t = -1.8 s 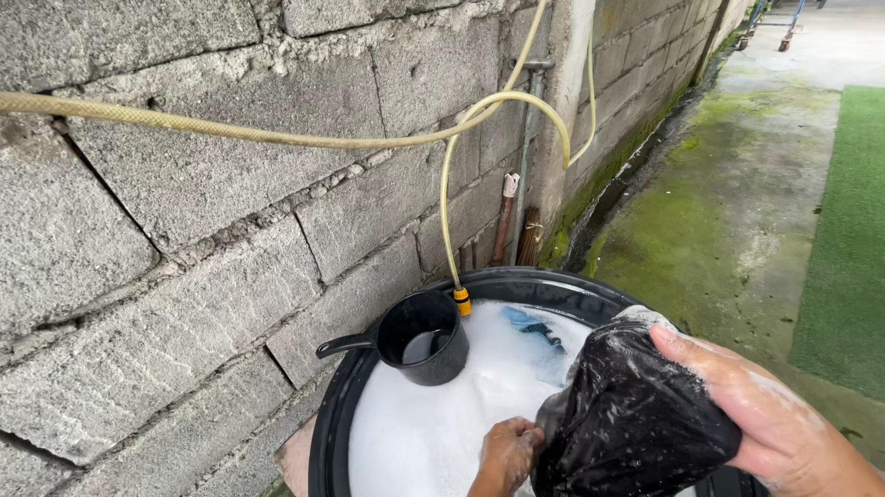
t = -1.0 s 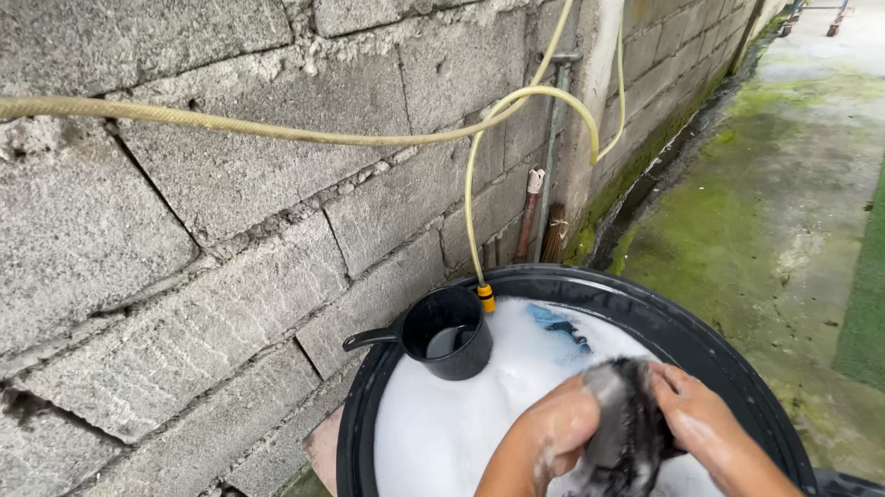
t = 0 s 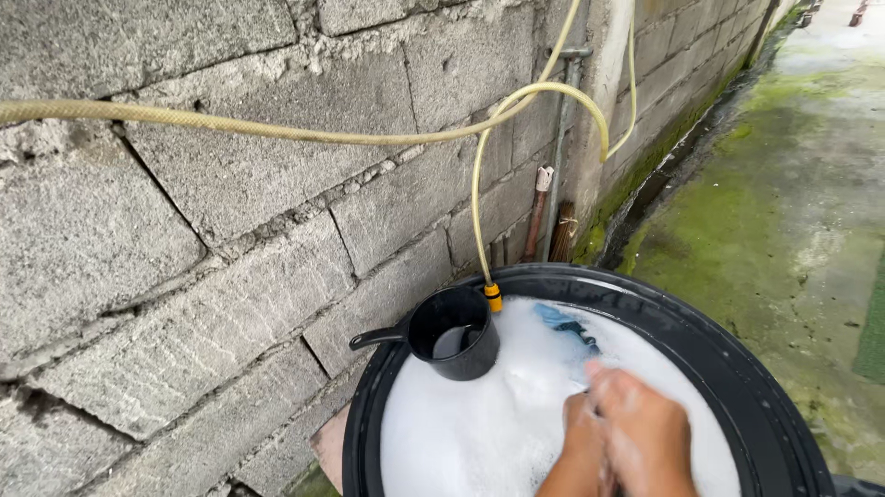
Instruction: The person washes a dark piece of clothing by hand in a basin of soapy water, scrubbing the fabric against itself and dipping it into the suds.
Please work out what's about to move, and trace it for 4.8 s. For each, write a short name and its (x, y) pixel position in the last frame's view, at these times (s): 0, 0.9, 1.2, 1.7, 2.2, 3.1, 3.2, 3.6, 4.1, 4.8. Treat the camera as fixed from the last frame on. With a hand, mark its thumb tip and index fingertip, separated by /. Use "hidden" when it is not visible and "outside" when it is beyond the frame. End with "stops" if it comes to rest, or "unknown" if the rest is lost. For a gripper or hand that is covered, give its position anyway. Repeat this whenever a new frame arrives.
black garment: (627, 434) (632, 382) (642, 411) (642, 431) (649, 447) (660, 475) (660, 471) (657, 457) (634, 457) (616, 496)
left hand: (629, 392)/(651, 423) (623, 406)/(623, 409) (606, 370)/(616, 374) (625, 367)/(628, 395) (629, 367)/(649, 394) (643, 368)/(664, 375) (593, 354)/(627, 371) (625, 365)/(635, 389) (620, 361)/(628, 381) (605, 357)/(630, 377)
right hand: (602, 380)/(603, 399) (685, 312)/(693, 302) (709, 357)/(698, 346) (683, 359)/(671, 350) (610, 368)/(605, 390) (640, 332)/(653, 365) (593, 378)/(604, 379) (636, 319)/(646, 351) (618, 358)/(623, 367) (615, 343)/(620, 383)

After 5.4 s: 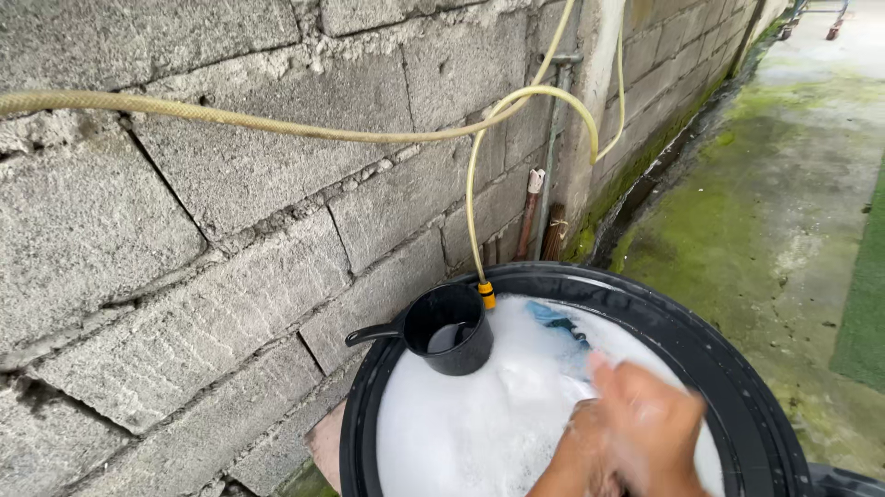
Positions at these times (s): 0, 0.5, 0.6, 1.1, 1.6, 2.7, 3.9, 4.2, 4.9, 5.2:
black garment: (622, 449) (634, 423) (639, 398) (639, 452) (605, 439) (628, 441) (610, 398) (632, 378) (612, 349) (617, 359)
left hand: (621, 378)/(637, 407) (617, 367)/(623, 409) (592, 349)/(628, 382) (623, 373)/(642, 397) (607, 324)/(615, 354) (605, 385)/(631, 396) (620, 458)/(584, 381) (625, 375)/(602, 346) (635, 333)/(600, 315) (658, 348)/(615, 309)
right hand: (602, 364)/(622, 408) (654, 325)/(650, 345) (704, 294)/(678, 317) (617, 320)/(623, 362) (615, 361)/(589, 370) (615, 333)/(627, 363) (645, 312)/(626, 322) (686, 323)/(686, 339) (637, 339)/(604, 340) (629, 339)/(600, 333)

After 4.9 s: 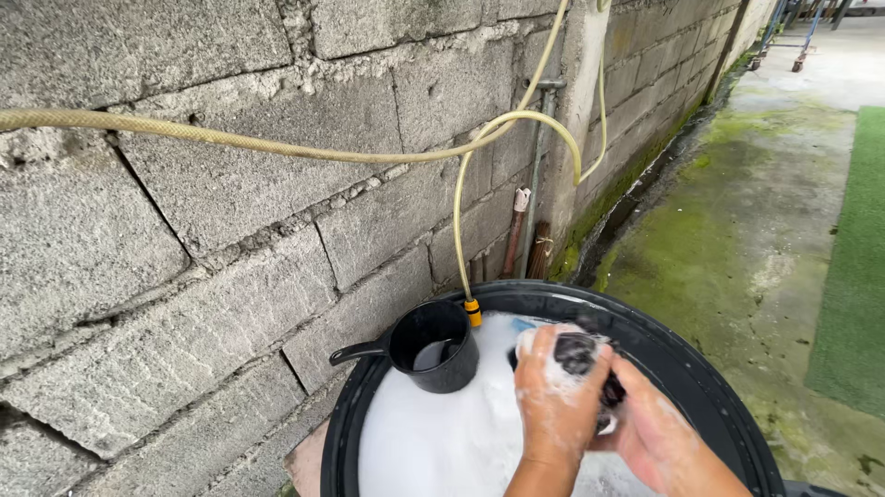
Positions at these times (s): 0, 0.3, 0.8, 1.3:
left hand: (607, 351)/(573, 334) (630, 365)/(589, 327) (599, 347)/(567, 340) (551, 342)/(552, 351)
right hand: (611, 356)/(580, 358) (603, 356)/(577, 350) (609, 364)/(587, 362) (584, 384)/(579, 353)

